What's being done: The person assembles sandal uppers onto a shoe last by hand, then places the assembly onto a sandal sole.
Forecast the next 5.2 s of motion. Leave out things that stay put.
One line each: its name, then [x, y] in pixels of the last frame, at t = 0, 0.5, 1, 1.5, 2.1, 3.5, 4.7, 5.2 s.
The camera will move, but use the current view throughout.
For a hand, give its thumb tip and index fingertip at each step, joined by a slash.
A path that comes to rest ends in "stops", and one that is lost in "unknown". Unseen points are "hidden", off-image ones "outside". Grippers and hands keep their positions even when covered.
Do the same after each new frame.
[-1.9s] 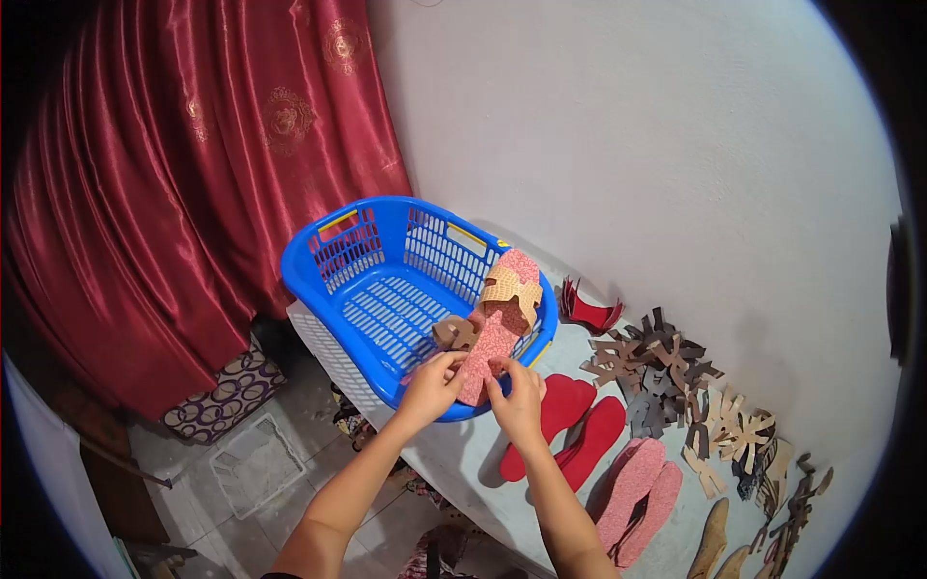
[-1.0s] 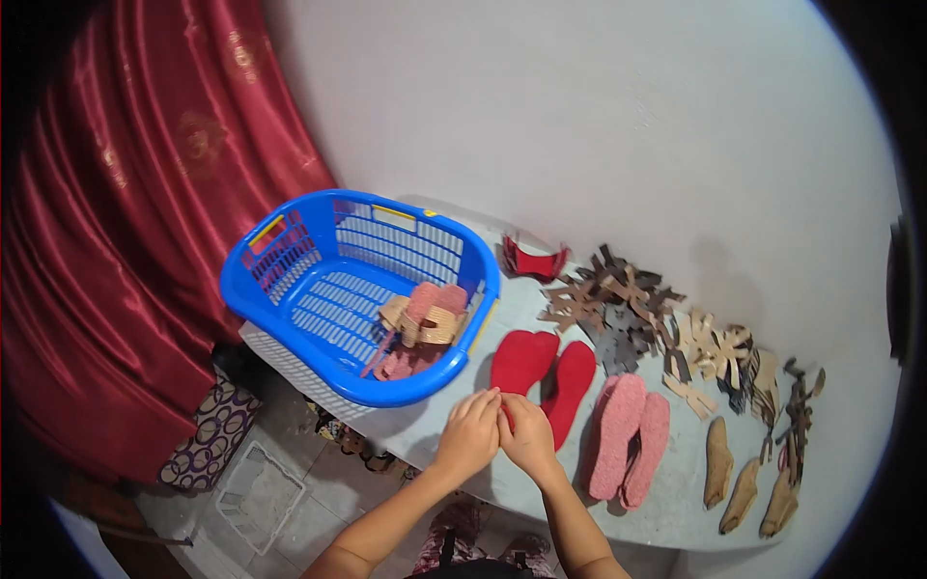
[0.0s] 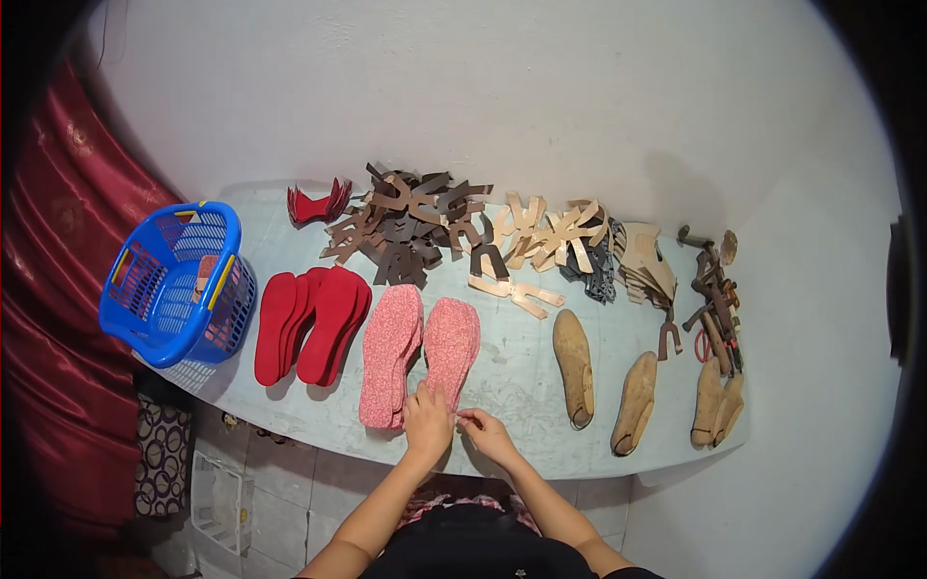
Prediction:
pink patterned insole: [449, 352] [492, 361] [532, 387] [526, 399] hidden hidden hidden hidden
wooden shoe last: [574, 368] [574, 368] [573, 360] [556, 381] [532, 388] [530, 396] stops
left hand: [452, 417]/[438, 387] [484, 424]/[472, 382] [524, 444]/[515, 415] [518, 436]/[514, 414] [503, 438]/[505, 422] [501, 456]/[494, 436] [501, 410]/[504, 407] [514, 392]/[507, 384]
right hand: [463, 421]/[460, 414] [496, 403]/[494, 389] [570, 400]/[597, 378] [546, 408]/[571, 385] [509, 426]/[547, 405] [523, 459]/[538, 443] [539, 447]/[544, 443] [554, 405]/[555, 395]

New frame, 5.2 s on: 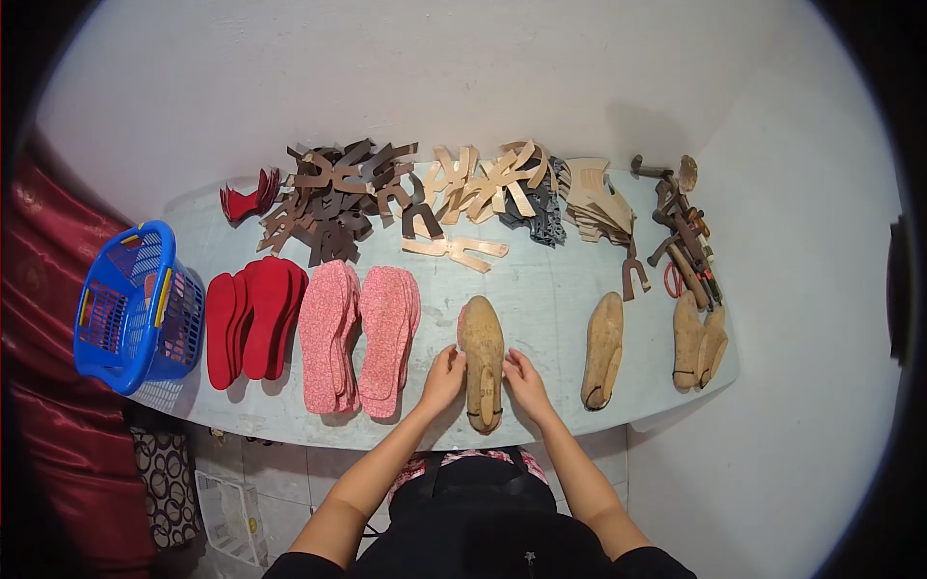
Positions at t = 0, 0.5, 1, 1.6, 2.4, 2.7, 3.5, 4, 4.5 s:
wooden shoe last: [482, 362] [490, 361] [514, 347] [513, 356] [513, 356] [513, 356] [516, 348] [512, 354] [522, 351]
beige H-shaped sandal upper: [455, 249] [455, 249] [455, 249] [450, 252] [516, 298] [515, 322] [521, 314] [513, 330] [521, 336]
left hand: [461, 355]/[455, 347] [485, 342]/[483, 333] [500, 322]/[493, 312] [468, 283]/[457, 265] [489, 283]/[486, 283] [489, 297]/[481, 298] [514, 298]/[506, 280] [517, 313]/[495, 301] [532, 315]/[521, 290]
right hand: [506, 365]/[509, 353] [486, 346]/[503, 321] [526, 322]/[533, 297] [482, 267]/[480, 259] [566, 270]/[563, 279] [560, 310]/[564, 316] [535, 299]/[532, 289] [532, 316]/[535, 297] [557, 315]/[555, 305]

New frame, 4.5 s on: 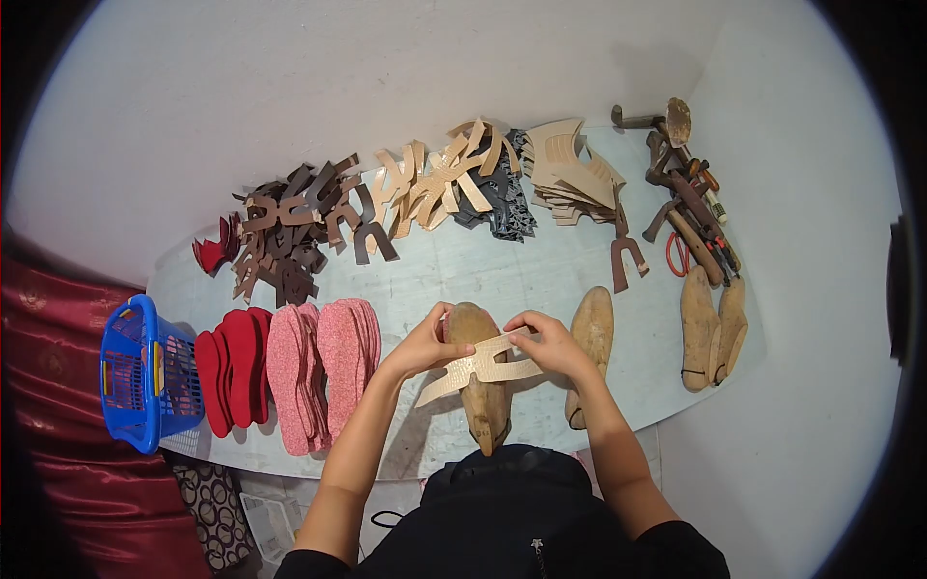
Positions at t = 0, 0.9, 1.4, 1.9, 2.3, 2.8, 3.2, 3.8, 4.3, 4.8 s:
pink patterned insole: hidden hidden hidden hidden hidden [459, 328] [455, 335] [456, 335] [446, 332] [415, 340]
wooden shoe last: [481, 381] [481, 387] [478, 386] [476, 386] [475, 387] [487, 384] [485, 386] [484, 387] [480, 385] [460, 387]
beige H-shaped sandal upper: [477, 365] [478, 379] [474, 376] [471, 378] [469, 381] [481, 376] [481, 382] [483, 382] [475, 378] [454, 379]
left hand: [474, 350]/[465, 316] [477, 368]/[468, 328] [471, 365]/[460, 325] [466, 365]/[456, 326] [463, 375]/[443, 320] [427, 356]/[428, 343] [443, 349]/[432, 343] [463, 380]/[463, 357] [464, 384]/[462, 353] [443, 373]/[444, 352]
right hand: [510, 343]/[509, 328] [516, 333]/[516, 319] [485, 373]/[489, 343] [480, 368]/[483, 350] [477, 365]/[474, 350] [501, 363]/[495, 346] [498, 369]/[493, 349] [499, 368]/[494, 349] [491, 365]/[487, 348] [507, 371]/[494, 353]

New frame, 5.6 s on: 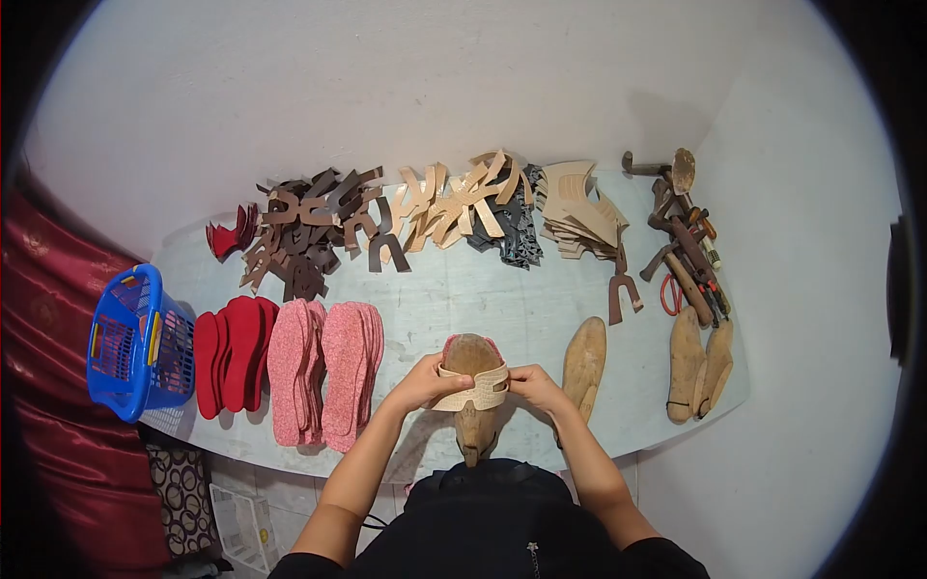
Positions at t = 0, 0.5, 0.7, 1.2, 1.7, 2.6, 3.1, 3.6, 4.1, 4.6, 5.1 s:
pink patterned insole: [450, 345] [448, 340] [449, 340] [450, 341] [457, 337] [470, 342] [470, 341] [466, 329] [457, 305] [456, 312] [451, 316]
wooden shoe last: [474, 397] [472, 393] [473, 393] [472, 394] [476, 393] [479, 399] [479, 397] [477, 390] [474, 363] [474, 369] [469, 373]
beige H-shaped sandal upper: [472, 389] [470, 383] [471, 383] [471, 384] [475, 383] [485, 384] [485, 383] [481, 369] [475, 343] [474, 352] [471, 361]
left hand: [471, 382]/[474, 364] [470, 370]/[471, 353] [471, 369]/[473, 353] [470, 370]/[473, 354] [455, 372]/[450, 338] [462, 375]/[445, 365] [463, 376]/[454, 360] [467, 378]/[471, 371] [474, 360]/[446, 324] [473, 369]/[445, 329] [447, 351]/[452, 337]
right hand: [499, 385]/[489, 381] [504, 383]/[491, 374] [487, 393]/[485, 377] [502, 373]/[497, 349] [485, 376]/[478, 362] [499, 382]/[484, 363] [498, 381]/[484, 365] [497, 363]/[484, 350] [487, 340]/[475, 323] [486, 352]/[473, 333] [480, 359]/[473, 331]

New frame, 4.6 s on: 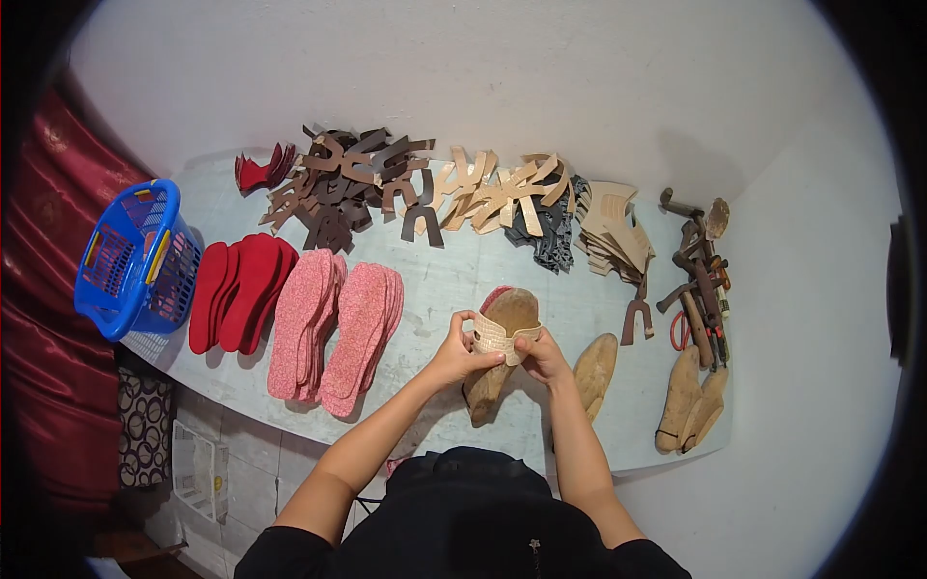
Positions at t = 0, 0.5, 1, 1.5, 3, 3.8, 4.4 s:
beige H-shaped sandal upper: [503, 340] [500, 348] [497, 344] [496, 348] stops
left hand: [500, 356]/[476, 311] [480, 332]/[485, 321] [489, 338]/[488, 318] [487, 343]/[488, 319] [475, 355]/[476, 317] [480, 367]/[484, 335] [479, 334]/[482, 319]
right hand: [517, 342]/[504, 321] [512, 347]/[505, 319] [511, 341]/[516, 327] [514, 349]/[518, 320] [498, 380]/[498, 351] [529, 351]/[525, 321] [523, 341]/[521, 325]

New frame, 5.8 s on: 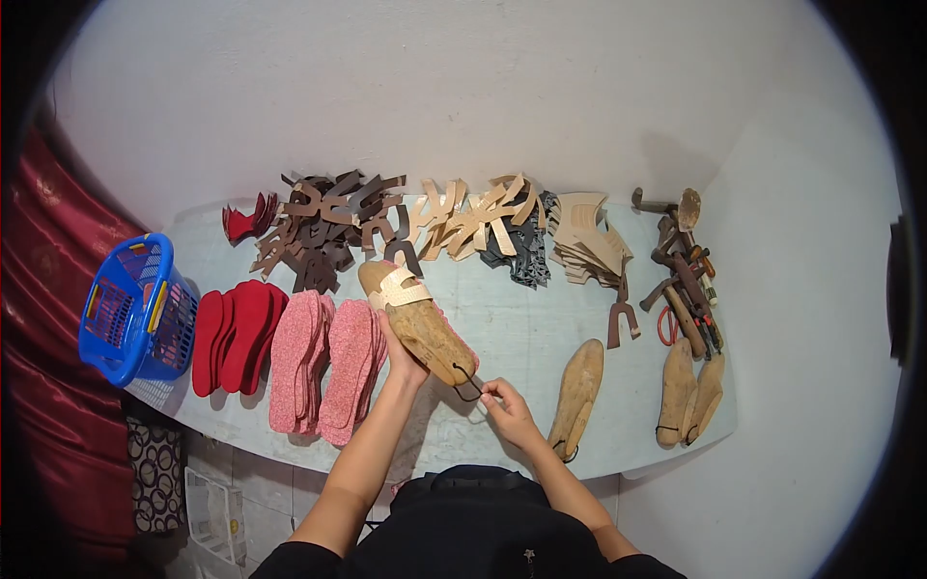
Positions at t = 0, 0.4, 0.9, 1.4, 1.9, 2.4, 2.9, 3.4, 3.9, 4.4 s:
pink patterned insole: [466, 352] [396, 292] [408, 309] [433, 339] [474, 357] [478, 360] [484, 359] [480, 371] [472, 380] [430, 378]
wooden shoe last: [420, 324] [431, 322] [459, 365] [494, 351] [489, 407] stops
beige H-shaped sandal upper: [398, 289] [426, 304] [397, 286] [427, 308] [484, 328] [486, 332] [490, 332] [487, 342] [478, 348] [440, 329]
left hand: [377, 314]/[424, 302] [393, 326]/[449, 320] [391, 306]/[418, 302] [435, 334]/[441, 337] [472, 351]/[481, 349] [474, 351]/[480, 340] [494, 363]/[481, 336] [467, 350]/[479, 337] [466, 354]/[478, 344] [405, 429]/[417, 420]
right hand: [482, 400]/[479, 396] [455, 382]/[476, 341] [488, 425]/[502, 384] [501, 406]/[525, 374] [483, 355]/[485, 348] [489, 355]/[483, 343] [495, 347]/[492, 335] [498, 350]/[490, 337] [487, 358]/[482, 341] [442, 362]/[442, 343]

